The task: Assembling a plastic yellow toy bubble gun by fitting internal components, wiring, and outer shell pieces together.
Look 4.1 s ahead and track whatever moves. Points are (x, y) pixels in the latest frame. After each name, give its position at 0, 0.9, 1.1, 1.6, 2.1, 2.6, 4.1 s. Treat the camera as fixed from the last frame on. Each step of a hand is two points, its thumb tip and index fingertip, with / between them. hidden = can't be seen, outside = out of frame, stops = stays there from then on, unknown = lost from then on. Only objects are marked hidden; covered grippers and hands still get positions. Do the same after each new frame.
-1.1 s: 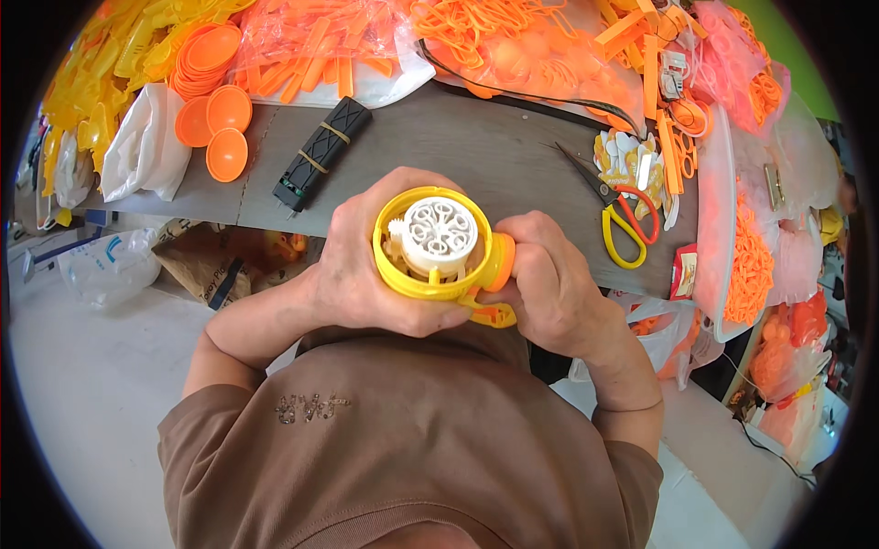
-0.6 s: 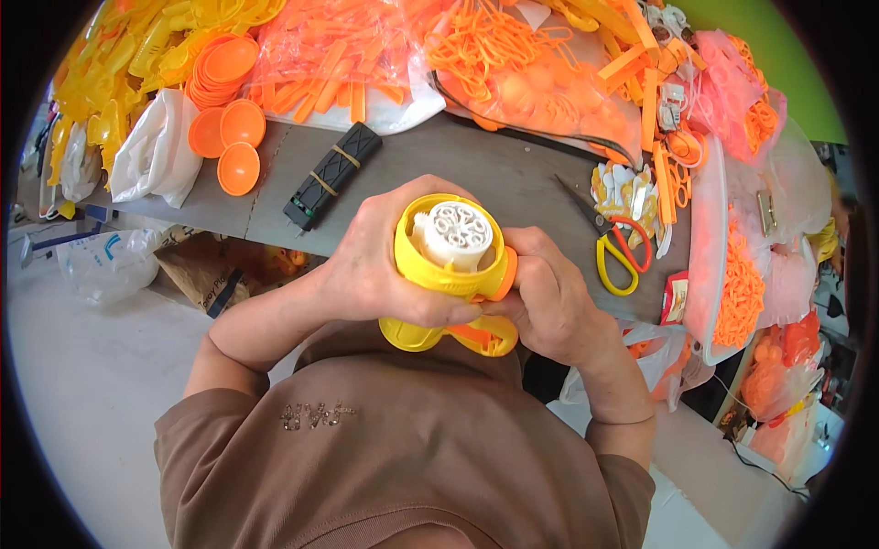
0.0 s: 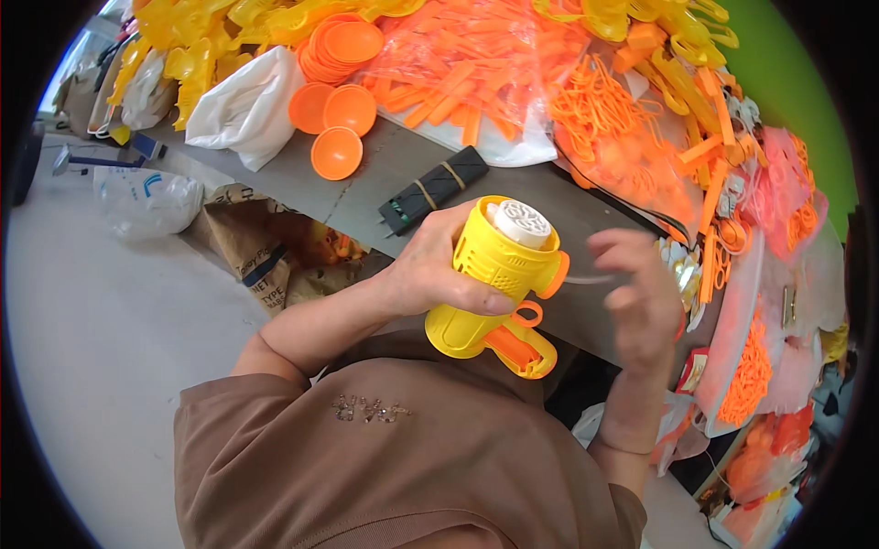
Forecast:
yellow toy bubble gun: (492, 281) (506, 296) (536, 305) (544, 299) (539, 297) (537, 298) (552, 337)
orange nozzle ring cap: (732, 236) (732, 236) (732, 236) (732, 236) (722, 244) (744, 269) (611, 312)
left hand: (508, 304)/(528, 240) (509, 336)/(524, 263) (531, 342)/(548, 278) (550, 318)/(565, 255) (547, 313)/(560, 256) (549, 317)/(565, 257) (566, 365)/(587, 308)
right hand: (592, 283)/(607, 259) (502, 322)/(524, 220) (533, 319)/(560, 240) (734, 255)/(741, 241) (716, 262)/(723, 263) (747, 275)/(738, 271) (626, 350)/(581, 265)

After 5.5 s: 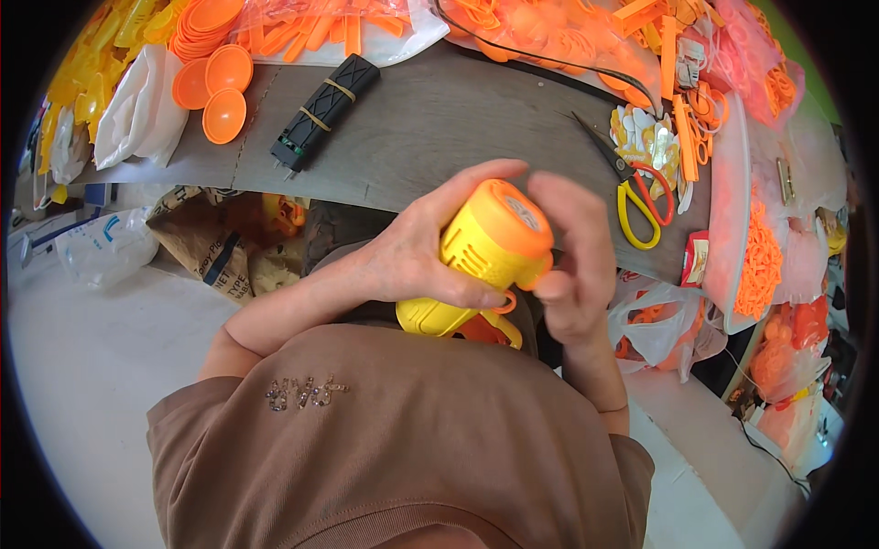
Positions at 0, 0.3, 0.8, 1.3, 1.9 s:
yellow toy bubble gun: (475, 264) (501, 241) (473, 223) (469, 181) (464, 187)
orange nozzle ring cap: (512, 217) (563, 193) (599, 220) (584, 159) (563, 158)
flat orange cover strip: (353, 36) (353, 36) (353, 36) (349, 45) (398, 37)
left hand: (499, 297)/(514, 169) (481, 296)/(492, 167) (447, 236)/(445, 169) (339, 49)/(357, 32) (408, 42)/(405, 27)
right hand: (541, 284)/(543, 189) (560, 218)/(547, 154) (606, 239)/(569, 169) (603, 159)/(562, 121) (578, 156)/(538, 126)

